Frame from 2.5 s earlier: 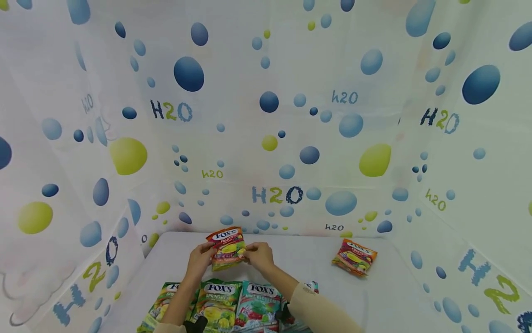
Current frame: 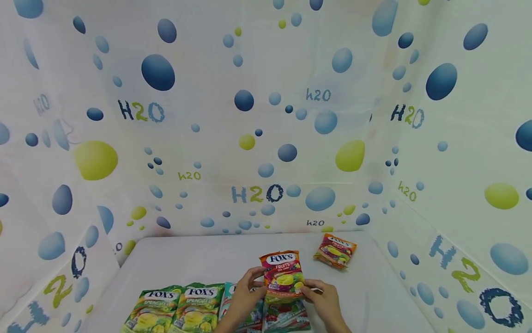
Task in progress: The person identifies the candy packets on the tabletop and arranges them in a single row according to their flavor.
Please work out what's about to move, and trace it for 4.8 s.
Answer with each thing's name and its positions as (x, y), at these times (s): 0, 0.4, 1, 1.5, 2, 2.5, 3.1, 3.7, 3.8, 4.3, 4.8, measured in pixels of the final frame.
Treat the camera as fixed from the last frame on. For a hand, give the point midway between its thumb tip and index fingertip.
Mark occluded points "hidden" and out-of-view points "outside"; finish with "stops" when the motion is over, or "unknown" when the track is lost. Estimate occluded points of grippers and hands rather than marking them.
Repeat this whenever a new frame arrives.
red and orange Fox's Fruits candy packet: (283, 276) (296, 282) (313, 290) (319, 295) (321, 298) stops
left hand: (261, 277) (276, 283) (293, 293) (300, 296) (302, 299) (303, 300) (303, 297) (303, 297) (303, 296) (305, 284) (310, 269)
right hand: (295, 284) (310, 290) (327, 297) (332, 303) (335, 307) (336, 308) (338, 309) (340, 301) (341, 298) (345, 284) (352, 270)

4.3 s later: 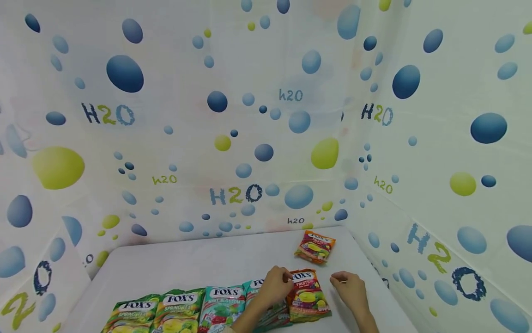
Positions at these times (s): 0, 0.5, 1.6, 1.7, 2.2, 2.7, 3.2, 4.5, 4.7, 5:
left hand: (286, 281) (291, 267) (292, 253) (294, 253) (295, 254) (296, 251) (297, 247) (304, 253) (306, 255) (309, 261)
right hand: (325, 278) (331, 264) (323, 250) (323, 249) (325, 249) (325, 248) (326, 244) (329, 240) (331, 242) (333, 245)

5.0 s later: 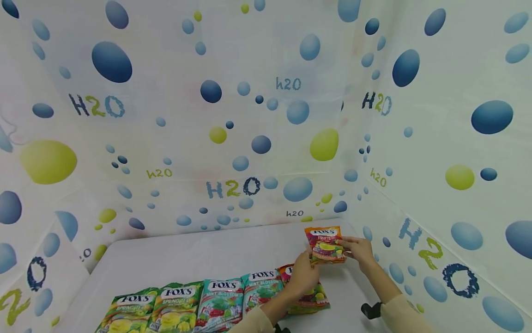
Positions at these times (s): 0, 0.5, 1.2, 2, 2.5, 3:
red and orange Fox's Fruits candy packet: (325, 245) (333, 254) (339, 268) (340, 278) stops
left hand: (310, 257) (320, 270) (329, 289) (330, 301) stops
right hand: (334, 239) (341, 247) (346, 260) (345, 269) (345, 270) (347, 264)

